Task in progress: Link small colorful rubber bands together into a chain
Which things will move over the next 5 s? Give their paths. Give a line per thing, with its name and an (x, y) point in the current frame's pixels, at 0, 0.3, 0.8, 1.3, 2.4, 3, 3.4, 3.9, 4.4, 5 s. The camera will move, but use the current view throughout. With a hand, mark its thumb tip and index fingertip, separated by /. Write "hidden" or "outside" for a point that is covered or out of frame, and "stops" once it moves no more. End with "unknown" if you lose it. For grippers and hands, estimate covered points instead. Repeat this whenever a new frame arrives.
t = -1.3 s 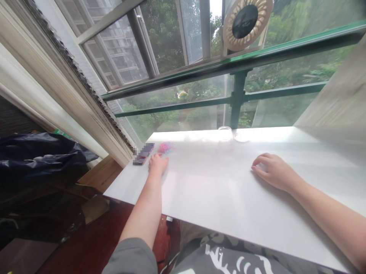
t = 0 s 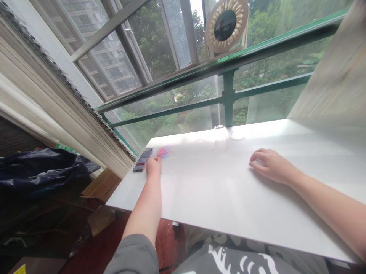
small rubber band: hidden (159, 159) (173, 153) (214, 149) (231, 163) (232, 162) (233, 163) (241, 156) (250, 146) (247, 145)
left hand: (160, 159)/(159, 160) (158, 159)/(157, 159) (173, 154)/(172, 153) (213, 150)/(212, 149) (230, 163)/(227, 162) (228, 163)/(228, 161) (231, 166)/(231, 164) (227, 162)/(227, 163) stops
right hand: (251, 164)/(251, 164) (252, 164)/(252, 164) (250, 164)/(251, 164) (238, 162)/(235, 158) (234, 165)/(232, 165) (236, 163)/(235, 164) (236, 163)/(235, 164) (245, 157)/(242, 158) (253, 147)/(249, 147) (250, 146)/(247, 147)

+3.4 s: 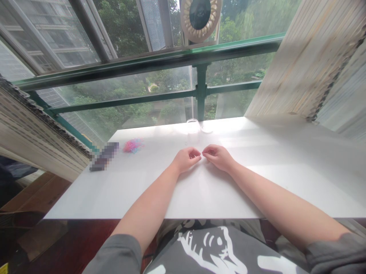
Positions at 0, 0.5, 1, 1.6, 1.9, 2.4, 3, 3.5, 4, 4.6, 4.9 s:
small rubber band: (202, 155) (209, 148) (217, 140) (214, 139) (213, 139) stops
left hand: (200, 158)/(201, 156) (197, 155)/(197, 155) (197, 155)/(197, 155) (197, 156)/(197, 156) (197, 156)/(197, 156) (197, 156)/(197, 156) (197, 157)/(198, 158) (179, 157)/(179, 156) (136, 159)/(132, 157) (128, 158)/(128, 159) (128, 158)/(129, 159)
right hand: (205, 155)/(203, 156) (212, 149)/(209, 150) (218, 140)/(216, 140) (216, 140)/(214, 140) (212, 141)/(214, 139) (213, 140)/(213, 140) (220, 157)/(222, 158) (216, 156)/(223, 159) stops

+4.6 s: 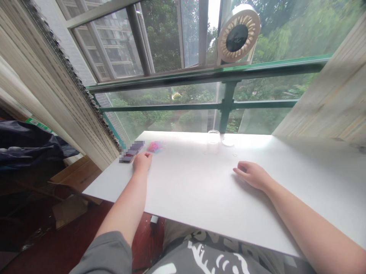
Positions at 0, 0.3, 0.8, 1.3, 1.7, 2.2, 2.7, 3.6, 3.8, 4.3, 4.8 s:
small rubber band: hidden hidden hidden hidden hidden hidden (153, 154) (215, 162) stops
left hand: (151, 156)/(150, 157) (151, 156)/(151, 157) (150, 156)/(150, 158) (149, 155)/(150, 157) (148, 155)/(149, 157) (148, 155)/(148, 156) (153, 154)/(154, 156) (213, 162)/(213, 166) stops
right hand: (236, 170)/(243, 175) (236, 170)/(242, 175) (236, 170)/(243, 175) (236, 169)/(243, 175) (236, 169)/(243, 174) (236, 169)/(242, 175) (236, 169)/(242, 174) (217, 167)/(215, 163) (218, 167)/(216, 166) (220, 166)/(218, 169) (221, 165)/(219, 168)

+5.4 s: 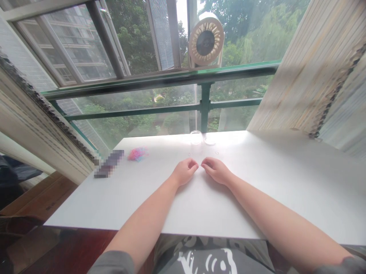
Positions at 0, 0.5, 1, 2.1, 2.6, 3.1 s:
small rubber band: (199, 165) (168, 155) (173, 155) stops
left hand: (198, 167)/(198, 167) (169, 156)/(169, 156) (172, 156)/(172, 155) stops

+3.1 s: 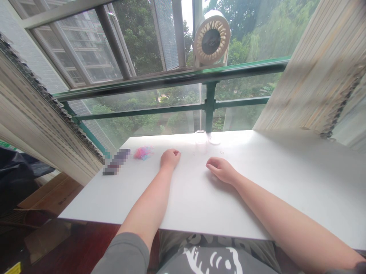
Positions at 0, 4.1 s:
left hand: (179, 154)/(179, 154) (233, 197)/(244, 205)

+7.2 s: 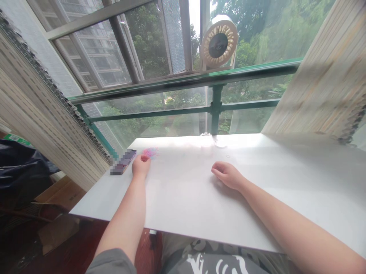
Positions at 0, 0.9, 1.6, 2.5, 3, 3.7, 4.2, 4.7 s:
small rubber band: hidden (147, 156) (146, 158) (185, 157) (211, 168) stops
left hand: (150, 160)/(148, 159) (148, 158)/(148, 157) (148, 158)/(146, 156) (185, 158)/(183, 155) (210, 169)/(208, 167) (209, 172)/(208, 168) (207, 171)/(208, 171) (210, 173)/(210, 172)

